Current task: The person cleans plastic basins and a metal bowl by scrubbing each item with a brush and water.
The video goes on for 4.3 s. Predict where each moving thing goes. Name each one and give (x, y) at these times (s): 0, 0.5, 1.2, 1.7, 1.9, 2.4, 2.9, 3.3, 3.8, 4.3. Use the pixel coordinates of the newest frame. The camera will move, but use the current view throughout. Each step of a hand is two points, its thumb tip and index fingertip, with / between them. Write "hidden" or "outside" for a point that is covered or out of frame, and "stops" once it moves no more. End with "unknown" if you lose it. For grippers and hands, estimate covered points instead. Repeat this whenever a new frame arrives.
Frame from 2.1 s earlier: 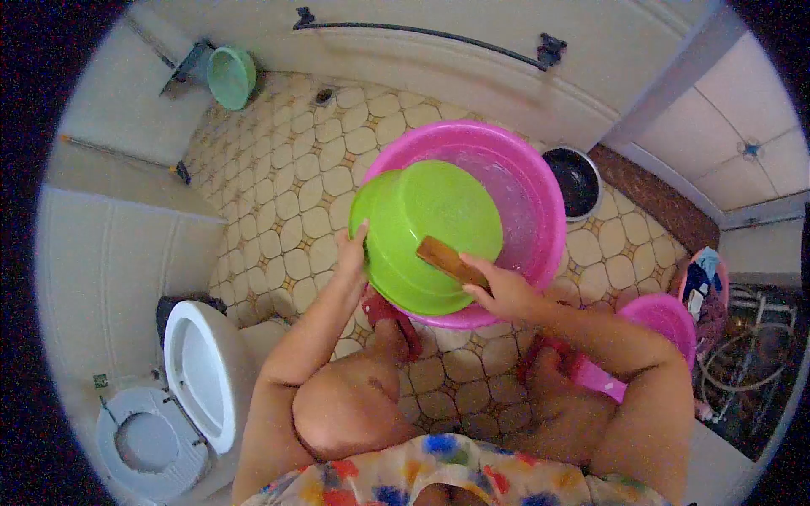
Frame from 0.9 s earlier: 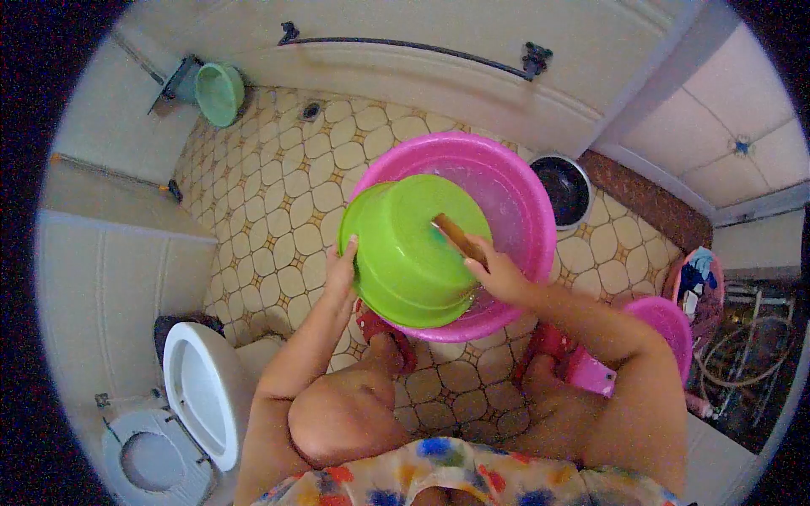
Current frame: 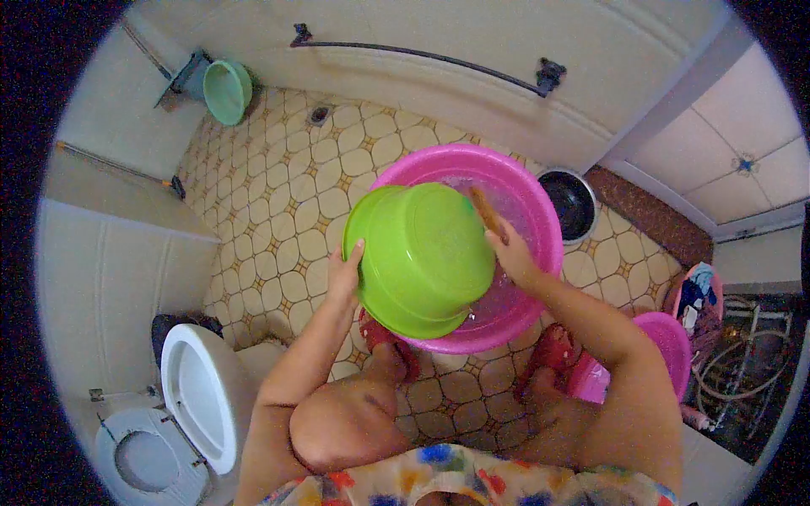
lime green plastic basin: (419, 259) (418, 263) (422, 260) (420, 259) (419, 257) (429, 237) (433, 226) (436, 235) (417, 205) (422, 165)
wooden scrub brush with green bristles: (490, 216) (460, 202) (492, 225) (500, 273) (498, 235) (510, 219) (431, 245) (478, 184) (517, 218) (566, 154)
left hand: (360, 242)/(359, 237) (363, 245)/(363, 242) (363, 245)/(362, 244) (365, 244)/(365, 242) (362, 240)/(363, 237) (383, 265)/(381, 237) (372, 224)/(393, 223) (372, 235)/(389, 231) (346, 219)/(351, 216) (358, 220)/(340, 184)
right hand: (491, 234)/(494, 220) (464, 220)/(469, 201) (493, 247)/(495, 231) (498, 292)/(512, 276) (495, 249)/(508, 239) (506, 229)/(510, 219) (461, 268)/(455, 235) (495, 192)/(492, 190) (523, 229)/(527, 223) (576, 182)/(585, 167)

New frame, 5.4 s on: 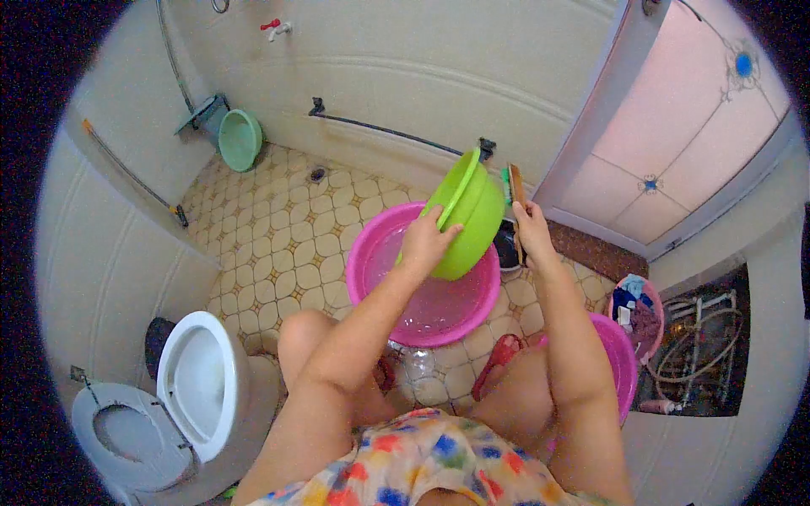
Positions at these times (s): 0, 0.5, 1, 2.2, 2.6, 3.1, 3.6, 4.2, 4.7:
lime green plastic basin: (464, 215) (477, 227) (539, 238) (568, 267) stops
wooden scrub brush with green bristles: (516, 192) (534, 190) (613, 229) (592, 285) (581, 269) (492, 220) (478, 216) (500, 195) (471, 213)
metal bowl with dark interior: (508, 247) (508, 247) (508, 247) (508, 247) (508, 247) (508, 247) (512, 242) (500, 219) (435, 231)
left hand: (458, 228)/(441, 209) (486, 253)/(476, 236) (546, 297)/(549, 286) (503, 294)/(506, 285) (467, 255)/(474, 245) (429, 262)/(432, 254) (421, 268)/(424, 262) (433, 271)/(435, 266) (426, 252)/(413, 230)
right hand: (515, 205)/(522, 204) (529, 203)/(537, 211) (606, 250)/(623, 241) (580, 288)/(595, 289) (575, 286)/(585, 276) (504, 230)/(506, 224) (490, 228)/(488, 220) (515, 207)/(516, 200) (451, 211)/(451, 200)

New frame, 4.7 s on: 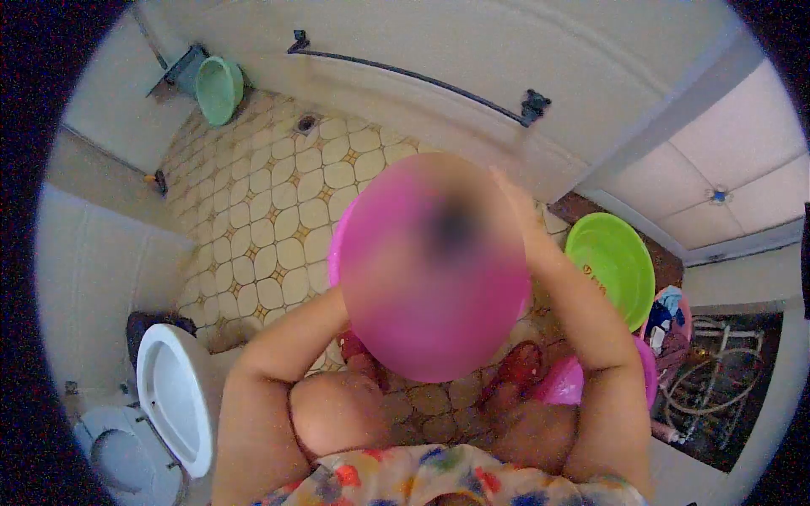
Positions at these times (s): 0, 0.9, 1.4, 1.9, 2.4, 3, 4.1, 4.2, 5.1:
wooden scrub brush with green bristles: (502, 193) (427, 229) (389, 265) (424, 237) (427, 254) (428, 225) (430, 219) (431, 219) (426, 234)
metal bowl with dark interior: (452, 228) (402, 244) (399, 232) (404, 241) (405, 248) (409, 246) (419, 241) (417, 233) (402, 237)
left hand: (436, 259)/(419, 219) (383, 270)/(377, 262) (385, 266)/(383, 260) (388, 270)/(381, 258) (382, 271)/(382, 264) (387, 274)/(389, 279) (394, 258)/(387, 241) (389, 254)/(383, 236) (384, 264)/(383, 253)
right hand: (480, 200)/(481, 183) (443, 242)/(424, 225) (395, 270)/(394, 264) (433, 255)/(429, 236) (435, 265)/(427, 251) (443, 232)/(433, 220) (445, 229)/(432, 214) (442, 237)/(433, 218) (437, 250)/(431, 231)

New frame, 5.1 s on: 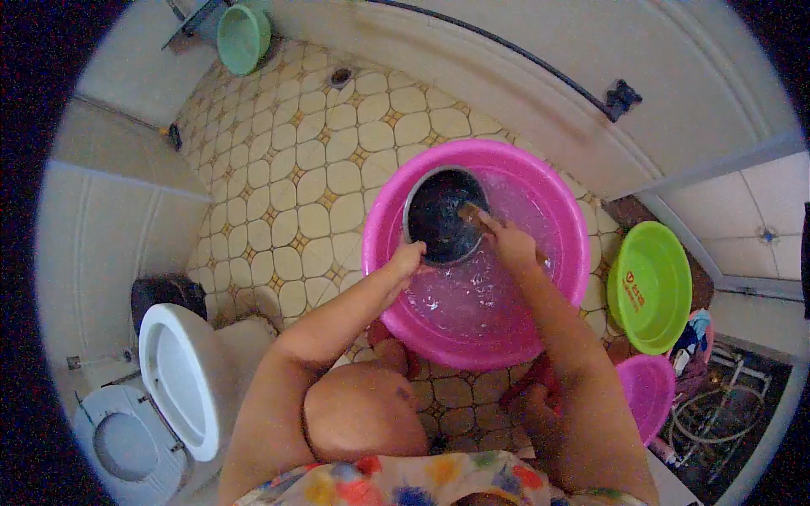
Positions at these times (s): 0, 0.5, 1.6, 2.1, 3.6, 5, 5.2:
wooden scrub brush with green bristles: (477, 219) (452, 215) (478, 215) (430, 259) (457, 236) (435, 247) (452, 244)
left hand: (424, 247)/(423, 233) (429, 259)/(434, 260) (429, 256)/(424, 238) (417, 225)/(407, 216) (422, 226)/(433, 235) (421, 219)/(416, 220) (421, 218)/(420, 220)
right hand: (487, 239)/(483, 217) (462, 234)/(458, 212) (488, 235)/(480, 212) (436, 266)/(436, 250) (459, 243)/(464, 232) (441, 256)/(438, 240) (455, 261)/(460, 237)

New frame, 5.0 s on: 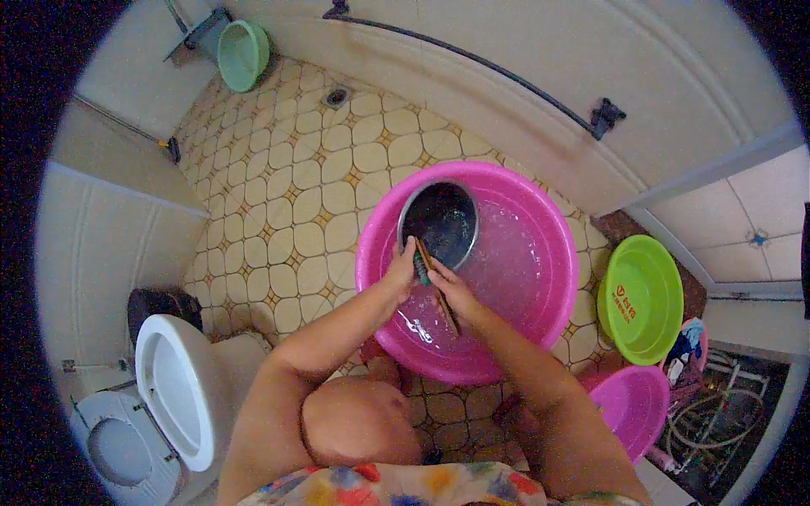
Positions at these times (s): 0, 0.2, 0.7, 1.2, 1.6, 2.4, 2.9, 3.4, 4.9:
wooden scrub brush with green bristles: (427, 266) (443, 263) (472, 237) (425, 260) (458, 254) (425, 267) (470, 234) (426, 261) (527, 224)
metal bowl with dark interior: (439, 225) (438, 227) (448, 241) (434, 228) (435, 232) (436, 223) (439, 234) (439, 227) (446, 236)
left hand: (412, 238)/(409, 239) (413, 237)/(412, 240) (425, 259)/(414, 241) (411, 247)/(415, 247) (408, 243)/(400, 240) (408, 236)/(402, 234) (421, 248)/(414, 240) (413, 251)/(421, 257) (406, 253)/(405, 220)
right hand: (431, 274)/(429, 259) (446, 279)/(451, 255) (474, 252)/(475, 233) (430, 268)/(425, 259) (463, 269)/(467, 242) (427, 276)/(428, 260) (469, 252)/(475, 230) (433, 260)/(423, 255) (528, 244)/(527, 231)

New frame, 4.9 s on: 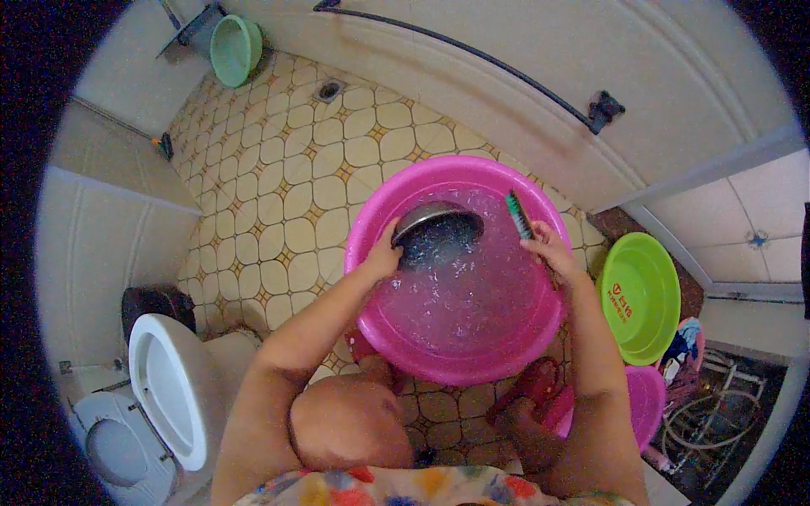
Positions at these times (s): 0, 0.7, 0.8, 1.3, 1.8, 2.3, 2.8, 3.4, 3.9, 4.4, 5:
wooden scrub brush with green bristles: (521, 221) (463, 224) (453, 230) (490, 223) (462, 232) (453, 214) (426, 231) (491, 267) (428, 237) (462, 260) (481, 234)
metal bowl with dark interior: (438, 233) (430, 253) (426, 255) (424, 258) (417, 250) (425, 248) (419, 243) (417, 246) (418, 246) (430, 232) (435, 237)
left hand: (398, 250)/(396, 216) (415, 230)/(422, 240) (424, 231)/(430, 237) (408, 230)/(424, 236) (401, 226)/(418, 231) (400, 230)/(416, 240) (390, 218)/(407, 231) (390, 219)/(403, 219) (393, 217)/(409, 216) (387, 219)/(408, 215) (396, 217)/(413, 224)
right hand: (522, 242)/(522, 228) (463, 247)/(462, 236) (456, 254)/(454, 240) (481, 245)/(496, 227) (466, 248)/(469, 230) (457, 227)/(462, 209) (435, 250)/(438, 222) (485, 251)/(490, 242) (435, 258)/(439, 227) (463, 280)/(475, 250) (485, 239)/(483, 227)

